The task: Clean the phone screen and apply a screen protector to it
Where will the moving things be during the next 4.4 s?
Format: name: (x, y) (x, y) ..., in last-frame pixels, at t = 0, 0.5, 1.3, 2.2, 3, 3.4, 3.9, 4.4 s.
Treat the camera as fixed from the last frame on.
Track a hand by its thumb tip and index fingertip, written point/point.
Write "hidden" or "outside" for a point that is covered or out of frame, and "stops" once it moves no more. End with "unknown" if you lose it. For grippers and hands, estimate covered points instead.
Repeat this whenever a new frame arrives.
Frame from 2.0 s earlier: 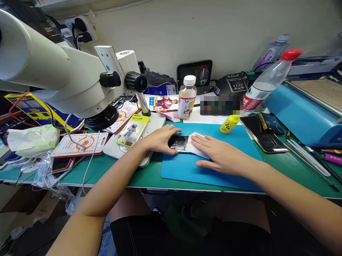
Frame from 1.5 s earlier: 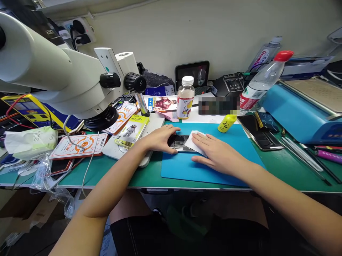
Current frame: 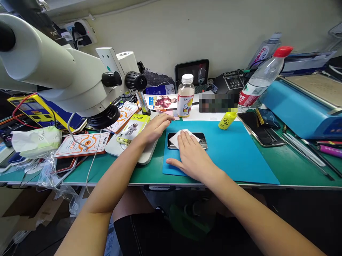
white cleaning wipe: (183, 139) (190, 144) (184, 139) (179, 136) (206, 141) (184, 136) (200, 141) (176, 139)
left hand: (169, 121)/(175, 120) (177, 139)/(178, 132) (180, 151)/(184, 126) (181, 144)/(182, 141) (212, 171)/(211, 142) (189, 163)/(188, 138) (205, 171)/(203, 141) (183, 166)/(177, 140)
right hand: (165, 160)/(175, 133) (181, 168)/(184, 142) (188, 151)/(176, 140) (199, 127)/(194, 123) (208, 122)/(193, 122) (205, 125)/(191, 123) (201, 129)/(187, 124) (191, 143)/(184, 128)

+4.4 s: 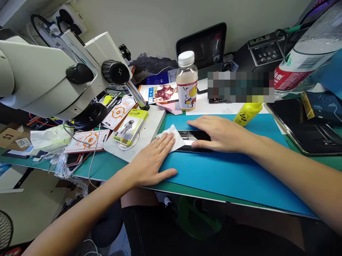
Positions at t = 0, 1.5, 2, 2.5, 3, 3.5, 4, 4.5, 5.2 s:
white cleaning wipe: (173, 138) (205, 146) (186, 141) (196, 144) (191, 143) (209, 146) (178, 137) (193, 136) (181, 131)
left hand: (178, 172)/(175, 139) (214, 181)/(212, 148) (186, 171)/(193, 142) (196, 169)/(203, 147) (194, 160)/(195, 145) (209, 184)/(219, 152) (195, 158)/(177, 142) (197, 152)/(193, 139) (178, 126)/(176, 130)
right hand: (190, 145)/(185, 125) (198, 152)/(184, 126) (194, 154)/(183, 128) (202, 133)/(188, 117) (210, 127)/(189, 118) (212, 125)/(189, 119) (212, 124)/(188, 119) (212, 124)/(189, 119) (193, 139)/(187, 125)

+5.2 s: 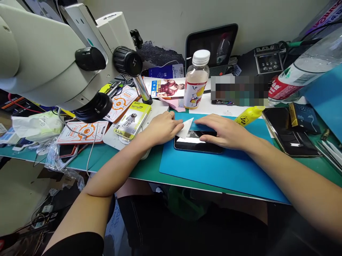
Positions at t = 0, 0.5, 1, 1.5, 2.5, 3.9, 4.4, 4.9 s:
smartphone with black screen: (198, 142) (198, 142) (199, 137) (199, 134) (195, 136) (201, 136) (202, 137) (202, 141)
white cleaning wipe: (185, 129) (180, 115) (175, 115) stops
left hand: (183, 124)/(179, 127) (174, 115)/(175, 116) (195, 138)/(187, 123) (189, 150)/(184, 129) (184, 139)/(184, 128) (186, 137)/(185, 126) (193, 148)/(186, 115) (199, 155)/(191, 125)
right hand: (199, 138)/(191, 123) (195, 151)/(188, 132) (201, 148)/(198, 134) (200, 144)/(199, 130) (200, 136)/(198, 123) unknown

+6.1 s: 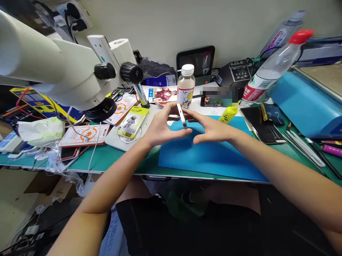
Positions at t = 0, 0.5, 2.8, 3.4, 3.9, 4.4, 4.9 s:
left hand: (192, 133)/(185, 107) (186, 133)/(187, 105) (189, 144)/(185, 109) stops
right hand: (189, 139)/(178, 109) (191, 140)/(184, 110) (186, 129)/(193, 123) (187, 131)/(189, 121) (186, 131)/(173, 108) stops

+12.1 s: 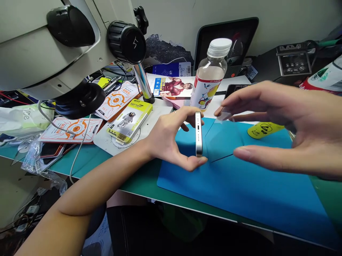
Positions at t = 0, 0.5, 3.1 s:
smartphone with black screen: (199, 134) (178, 149) (242, 184)
left hand: (203, 160)/(206, 118) (168, 162)/(168, 133) (212, 169)/(235, 178)

